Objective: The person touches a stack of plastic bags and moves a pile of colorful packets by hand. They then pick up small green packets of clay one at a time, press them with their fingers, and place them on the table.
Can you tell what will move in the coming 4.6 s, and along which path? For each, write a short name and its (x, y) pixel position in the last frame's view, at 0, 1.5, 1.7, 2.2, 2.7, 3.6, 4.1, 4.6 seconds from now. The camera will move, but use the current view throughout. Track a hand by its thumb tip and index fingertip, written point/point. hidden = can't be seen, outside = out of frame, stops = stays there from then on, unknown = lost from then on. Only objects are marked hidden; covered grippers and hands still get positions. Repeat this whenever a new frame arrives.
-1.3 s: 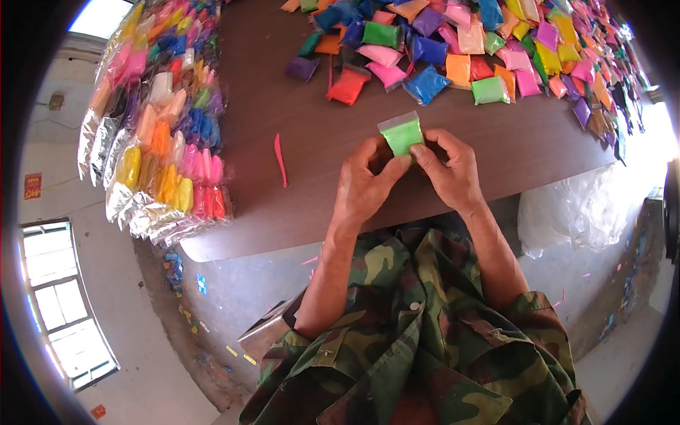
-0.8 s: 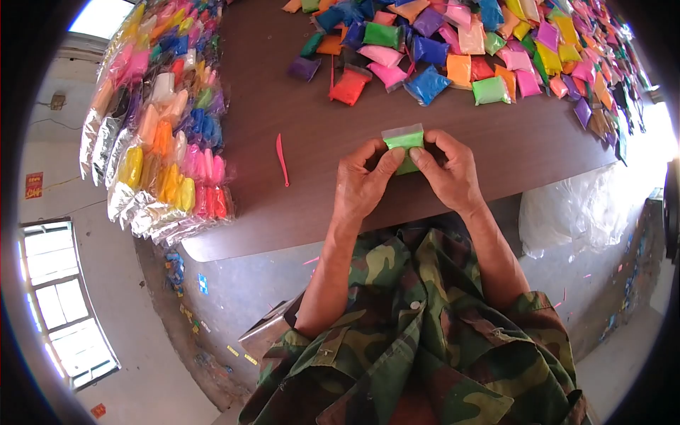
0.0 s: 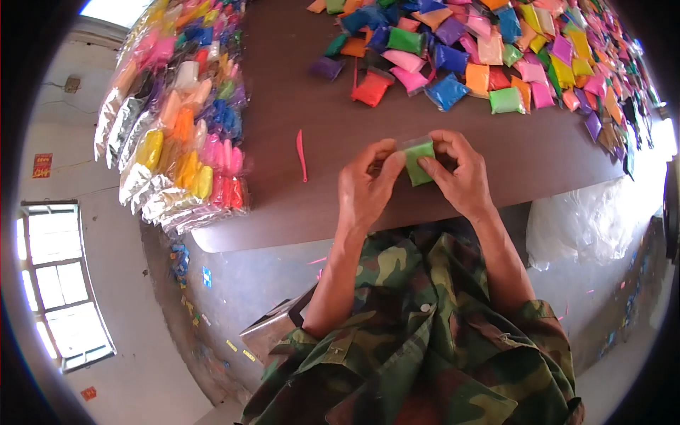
light green clay packet: (419, 161) (412, 168) (413, 168) (415, 172) (412, 170) (415, 171) (410, 171) (408, 175)
pink plastic clay knife: (302, 155) (396, 155) (399, 147) (409, 153) (378, 156) (400, 151) (378, 174) (393, 187)
left hand: (400, 154)/(393, 150) (389, 157)/(384, 157) (393, 150)/(389, 151) (401, 153)/(397, 154) (371, 160)/(366, 162) (392, 157)/(388, 159) (374, 182)/(371, 176) (385, 200)/(383, 195)
right hand: (421, 160)/(431, 136) (417, 194)/(415, 168) (417, 195)/(419, 167) (414, 197)/(419, 170) (415, 195)/(418, 171) (418, 190)/(422, 171) (419, 184)/(421, 171) (420, 180)/(418, 167)

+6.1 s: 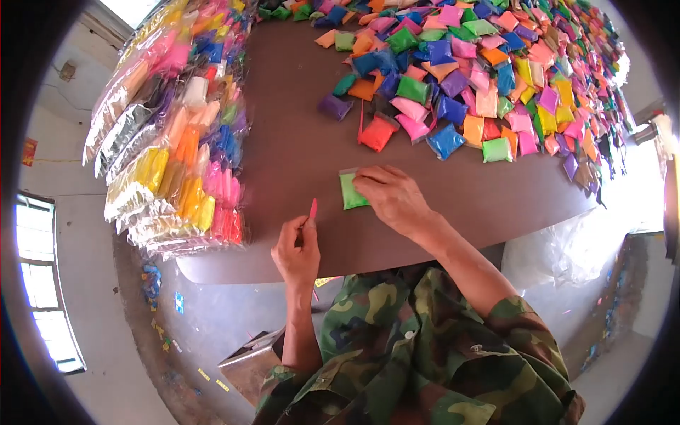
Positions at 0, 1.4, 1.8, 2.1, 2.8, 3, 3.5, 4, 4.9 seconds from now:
light green clay packet: hidden (469, 24) (465, 74) (446, 142) (396, 217) (400, 223) (408, 222) (411, 213) (410, 203)
left hand: (309, 221)/(306, 220) (304, 218)/(302, 218) (305, 217)/(303, 218) (307, 217)/(304, 218) (390, 223)/(391, 218) (398, 232)/(397, 223) (396, 217)/(394, 210) (407, 214)/(405, 208) (407, 216)/(402, 209)
right hand: (368, 192)/(361, 186) (455, 20)/(450, 9) (480, 78)/(474, 80) (462, 146)/(453, 147) (415, 233)/(407, 220) (412, 224)/(404, 212) (413, 219)/(408, 214) (418, 206)/(414, 201) (416, 204)/(416, 197)

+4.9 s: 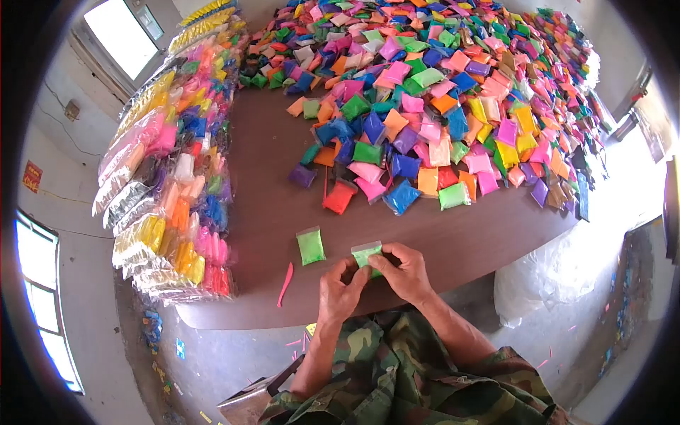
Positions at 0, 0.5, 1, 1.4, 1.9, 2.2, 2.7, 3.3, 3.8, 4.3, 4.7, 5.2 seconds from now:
left hand: (365, 269)/(362, 263) (363, 271)/(361, 262) (361, 270)/(357, 266) (355, 265)/(351, 267) (358, 263)/(357, 265) (355, 264)/(352, 266) (357, 265)/(357, 262) (365, 269)/(361, 269) (368, 273)/(365, 267) (366, 272)/(361, 264) (362, 270)/(358, 263) (384, 285)/(379, 267)
right hand: (372, 259)/(373, 252) (370, 261)/(370, 255) (368, 262)/(370, 258) (368, 265)/(373, 262) (370, 265)/(379, 265) (366, 265)/(367, 258) (368, 265)/(366, 257) (370, 260)/(370, 252) (372, 257)/(372, 248) (369, 260)/(369, 246) (368, 261)/(368, 244) (385, 258)/(375, 250)

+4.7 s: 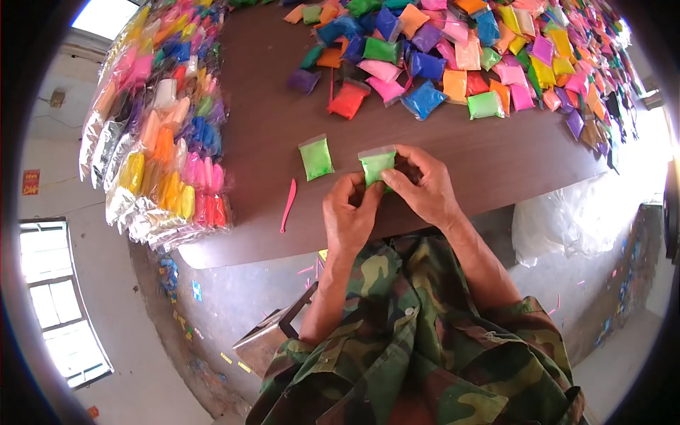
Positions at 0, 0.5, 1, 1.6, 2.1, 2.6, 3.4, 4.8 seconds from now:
light green clay packet: (316, 157) (316, 157) (316, 157) (308, 147) (312, 156) (333, 160) (350, 163) (314, 152)
light green clay packet: (377, 168) (395, 164) (389, 169) (393, 169) (390, 166) (384, 165) stops
left hand: (378, 185)/(372, 177) (405, 204)/(399, 180) (391, 188)/(383, 177) (316, 161)/(303, 154) (293, 167)/(299, 158) (316, 174)/(323, 163) (337, 180)/(341, 169) (331, 172)/(320, 160)
right hand: (385, 173)/(384, 152) (407, 170)/(393, 160) (400, 170)/(388, 161) (401, 165)/(393, 162) (399, 164)/(391, 159) (393, 159)/(386, 156) (391, 158)/(385, 157) (387, 166)/(385, 158)

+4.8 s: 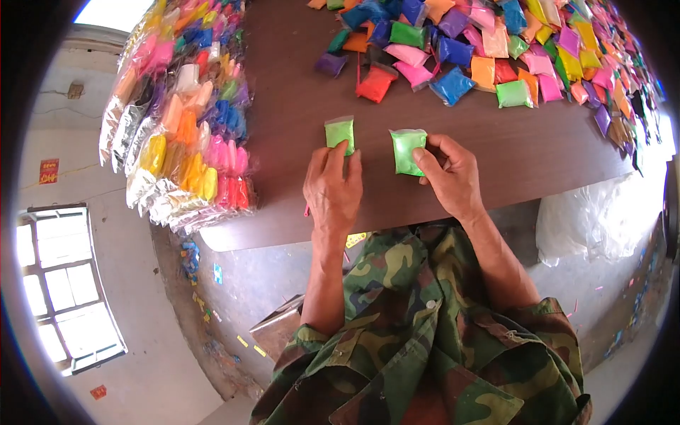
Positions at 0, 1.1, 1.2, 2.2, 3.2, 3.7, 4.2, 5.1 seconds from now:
light green clay packet: (408, 152) (402, 171) (400, 176) (381, 232) (317, 211) (372, 189) (443, 182) (444, 163)
left hand: (358, 156)/(346, 143) (404, 170)/(397, 161) (402, 179)/(395, 170) (380, 241)/(380, 227) (310, 218)/(315, 214) (363, 199)/(364, 192) (436, 186)/(427, 183) (439, 162)/(434, 156)
right hand: (415, 151)/(413, 143) (405, 181)/(406, 174) (403, 189)/(405, 182) (389, 239)/(386, 231) (319, 218)/(320, 214) (377, 198)/(376, 195) (449, 192)/(441, 191) (448, 173)/(449, 166)

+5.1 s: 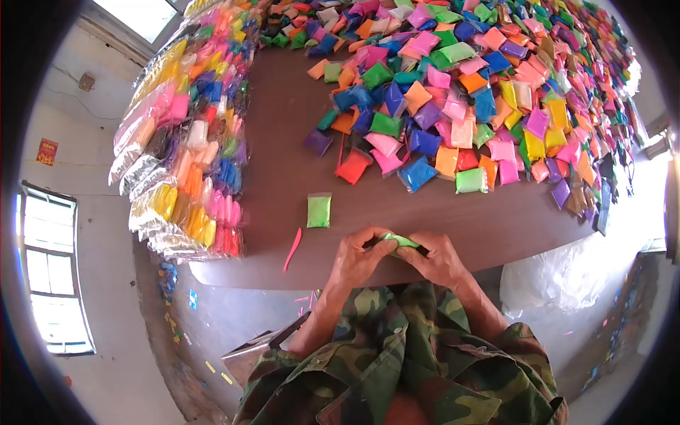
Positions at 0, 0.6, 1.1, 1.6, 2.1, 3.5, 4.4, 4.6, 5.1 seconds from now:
pink plastic clay knife: (293, 250) (293, 250) (295, 236) (295, 245) (291, 242) (370, 223) (382, 214) (387, 235) (384, 239)
light green clay packet: (398, 242) (393, 228) (386, 234) (388, 231) (389, 232) (390, 232) (392, 234) stops
left hand: (393, 242)/(391, 236) (303, 248)/(294, 237) (298, 249)/(295, 243) (292, 246)/(287, 245) (288, 248)/(282, 247) (365, 226)/(364, 225) (379, 216)/(377, 217) (379, 234)/(376, 235) (379, 241)/(376, 240)
right hand: (400, 251)/(403, 244) (399, 239)/(393, 222) (386, 256)/(388, 229) (392, 251)/(386, 231) (392, 253)/(388, 230) (392, 252)/(390, 236) (398, 251)/(397, 239) stops

